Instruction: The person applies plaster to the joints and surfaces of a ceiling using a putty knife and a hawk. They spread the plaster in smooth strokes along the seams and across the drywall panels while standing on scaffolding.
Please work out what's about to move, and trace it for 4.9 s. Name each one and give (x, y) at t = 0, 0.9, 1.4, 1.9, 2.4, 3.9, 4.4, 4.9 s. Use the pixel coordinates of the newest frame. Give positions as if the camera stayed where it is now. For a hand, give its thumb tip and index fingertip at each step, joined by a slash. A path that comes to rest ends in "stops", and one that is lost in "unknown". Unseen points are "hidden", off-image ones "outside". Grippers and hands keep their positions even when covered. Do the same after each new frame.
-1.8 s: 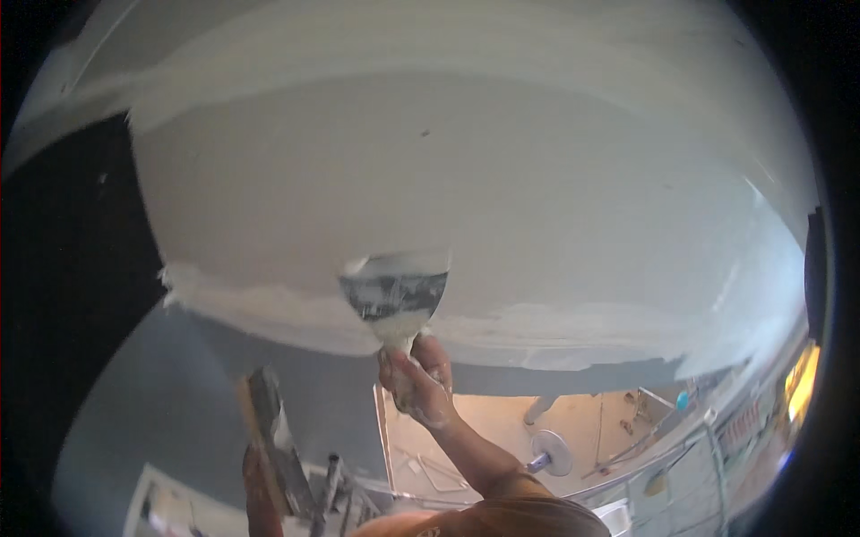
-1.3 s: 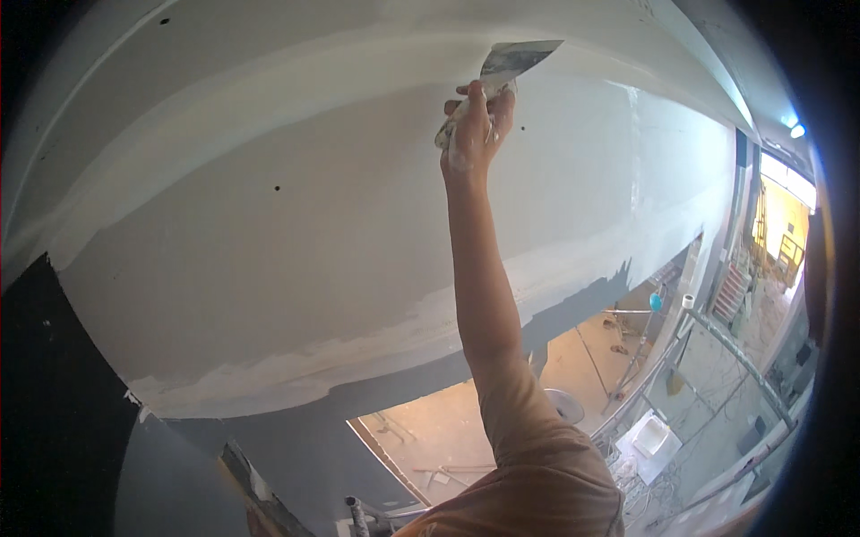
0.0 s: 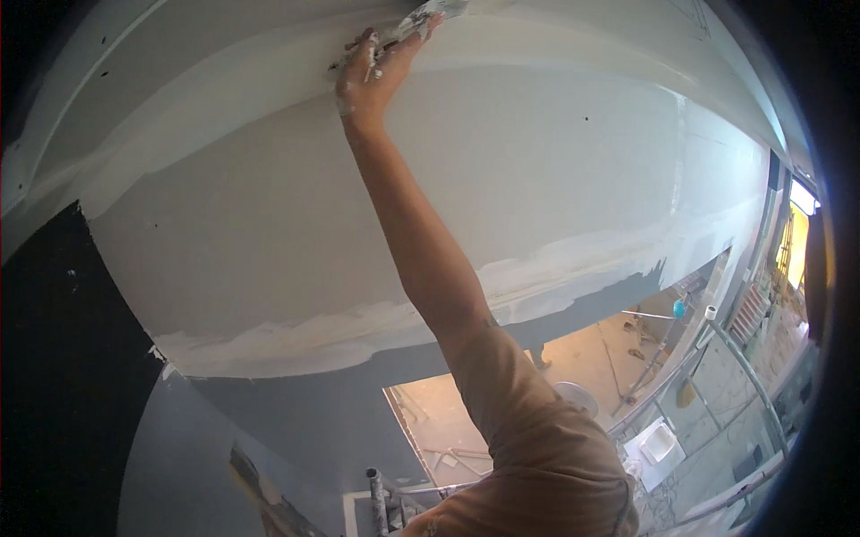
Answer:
metal putty knife: (400, 30) (538, 41) (430, 34) (346, 33) (338, 61) (328, 455) (626, 75) (591, 50)
wide plaster scraper with wooden grip: (269, 494) (266, 495) (267, 495) (261, 504) (272, 497) (287, 457) (294, 449) (293, 461)
left hand: (251, 498)/(260, 483) (246, 493)/(257, 477) (245, 494)/(258, 478) (245, 499)/(258, 483) (251, 513)/(261, 496) (308, 472)/(288, 445) (280, 456)/(289, 442) (284, 466)/(288, 456)
right hand: (373, 32)/(448, 9) (495, 40)/(537, 29) (393, 41)/(461, 20) (304, 57)/(368, 26) (299, 83)/(358, 41) (369, 452)/(329, 460) (600, 77)/(611, 74) (569, 52)/(592, 39)

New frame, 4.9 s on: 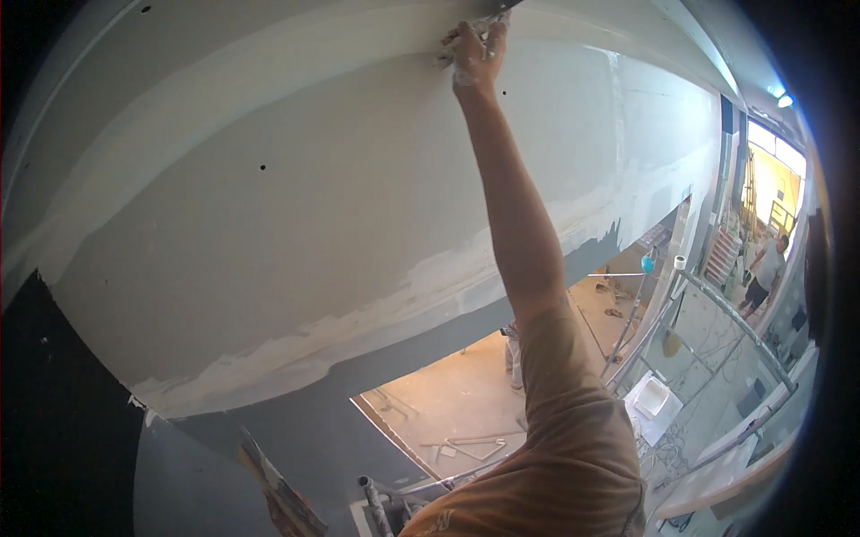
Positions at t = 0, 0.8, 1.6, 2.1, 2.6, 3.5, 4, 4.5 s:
metal putty knife: (488, 19) (296, 54) (171, 103) (231, 419) (301, 487) (315, 465) (320, 470) (308, 459)
wide plaster scraper with wooden grip: (279, 489) (282, 490) (273, 533) (236, 519) (242, 504) (286, 504) (272, 499) (283, 501)
left hand: (272, 495)/(274, 485) (279, 499)/(282, 490) outside outside/(221, 525) (239, 525)/(226, 521) (265, 519)/(269, 505) (259, 517)/(252, 507) (255, 521)/(250, 506)
right hand: (462, 26)/(488, 7) (268, 76)/(328, 27) (138, 129)/(189, 79) (252, 434)/(242, 425) (320, 482)/(311, 484) (354, 445)/(314, 453) (347, 468)/(337, 471) (336, 454)/(319, 455)

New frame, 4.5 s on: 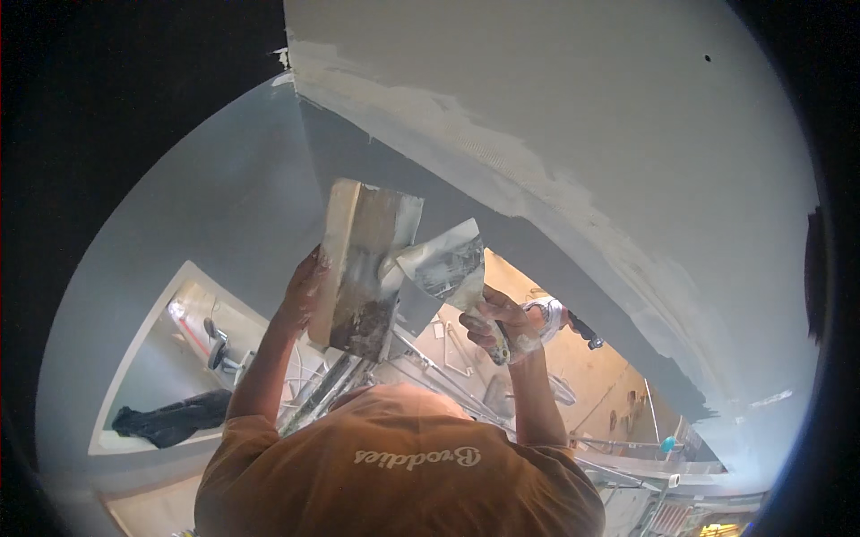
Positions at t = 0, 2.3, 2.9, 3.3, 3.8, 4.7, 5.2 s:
metal putty knife: (456, 278) hidden hidden hidden outside outside hidden
wide plaster scraper with wooden grip: (364, 268) (275, 278) (256, 293) (238, 314) (247, 277) (264, 314) (281, 297)
left hand: (321, 260)/(328, 241) (262, 271)/(269, 270) (240, 292)/(253, 295) (235, 309)/(251, 303) (214, 288)/(226, 265) (236, 322)/(250, 292) (248, 310)/(251, 282)

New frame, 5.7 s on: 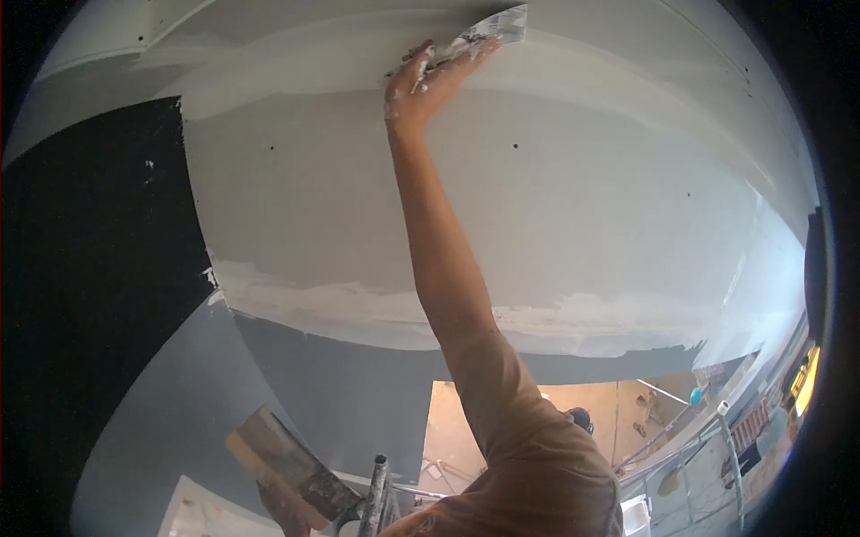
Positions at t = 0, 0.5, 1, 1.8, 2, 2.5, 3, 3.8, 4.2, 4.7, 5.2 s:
metal putty knife: (473, 39) (308, 46) (406, 75) (509, 52) (409, 44) (316, 55) (272, 68) (304, 344) (592, 107) (582, 89) (469, 55)
wide plaster scraper with wooden grip: (292, 467) (272, 506) (257, 492) (288, 482) (275, 498) (264, 524) (265, 530) (234, 445) (266, 445) (265, 462) (257, 478)
left hand: (275, 482)/(265, 465) (255, 527)/(250, 520) (245, 516)/(228, 502) (274, 500)/(264, 486) (263, 519)/(247, 503) outside outside/(241, 536) (220, 456)/(241, 441) (253, 456)/(256, 439) (252, 474)/(250, 451) (235, 483)/(242, 470)
right hand: (425, 46)/(496, 40) (276, 71)/(332, 43) (370, 93)/(435, 64) (460, 56)/(525, 50) (365, 62)/(431, 45) (282, 84)/(334, 48) (248, 99)/(289, 58) (352, 350)/(310, 330) (571, 105)/(606, 92) (557, 82)/(593, 76) (430, 71)/(484, 51)

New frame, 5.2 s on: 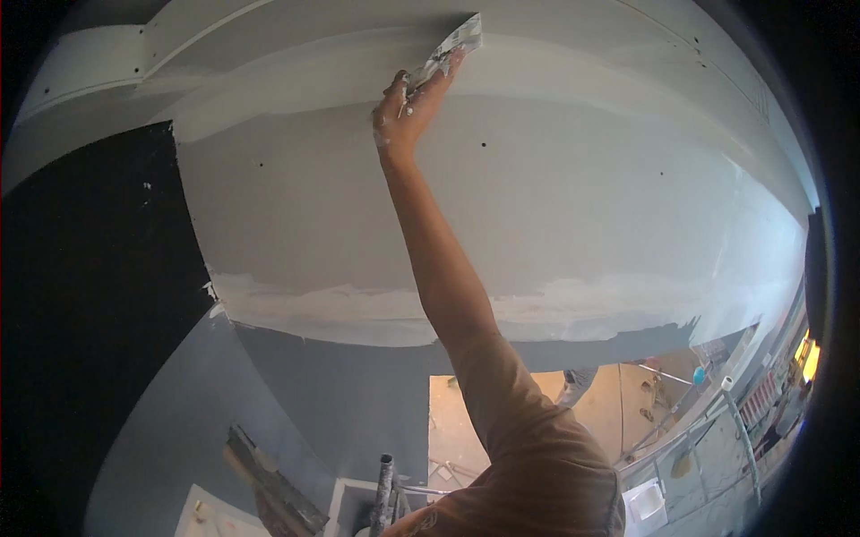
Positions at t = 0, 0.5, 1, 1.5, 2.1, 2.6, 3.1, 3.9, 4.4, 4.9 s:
metal putty knife: (443, 54) (305, 66) (244, 90) (245, 356) (596, 227) (662, 124) (631, 108) (539, 91) (650, 100) (587, 76)
wide plaster scraper with wooden grip: (274, 483) (264, 505) (257, 500) (264, 460) (323, 413) (330, 426) (343, 428) (316, 429) (333, 446) (352, 451)
left hand: (254, 490)/(259, 477) (276, 526)/(261, 513) (254, 519)/(249, 501) (256, 465)/(258, 453) (310, 428)/(316, 412) (322, 434)/(327, 418) (329, 439)/(329, 417) (326, 452)/(304, 427) (340, 466)/(344, 448) (331, 459)/(348, 443)
right hand: (405, 74)/(458, 48) (275, 99)/(314, 58) (222, 127)/(255, 78) (280, 385)/(261, 357) (576, 269)/(577, 255) (640, 117)/(653, 112) (605, 105)/(618, 96) (513, 85)/(554, 71) (634, 94)/(644, 91) (564, 67)/(599, 52)

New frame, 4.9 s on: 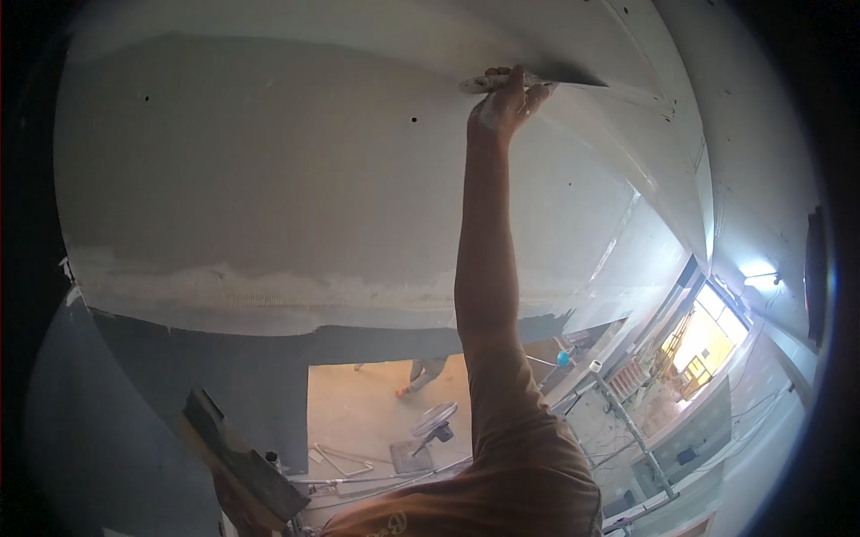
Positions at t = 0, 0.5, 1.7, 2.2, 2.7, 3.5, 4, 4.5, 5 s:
metal putty knife: (535, 82) (481, 44) outside (110, 352) (249, 346) (208, 440) (247, 401) (247, 435) (238, 431)
wide plaster scraper with wooden grip: (242, 456) (237, 465) (186, 512) (90, 370) (91, 387) (181, 461) (119, 487) (124, 465) (160, 472)
left hand: (222, 469)/(235, 448) (217, 488)/(226, 468) (175, 534)/(169, 511) (61, 389)/(68, 360) (76, 419)/(67, 398) (159, 471)/(158, 452) (118, 516)/(94, 493) (124, 495)/(98, 478) (149, 498)/(128, 480)
right hand: (518, 68)/(554, 66) (447, 29)/(500, 41) (133, 13)/outside (149, 357)/(110, 341) (278, 375)/(257, 358) (255, 438)/(226, 429) (276, 423)/(259, 416) (283, 438)/(262, 439) (276, 426)/(253, 432)

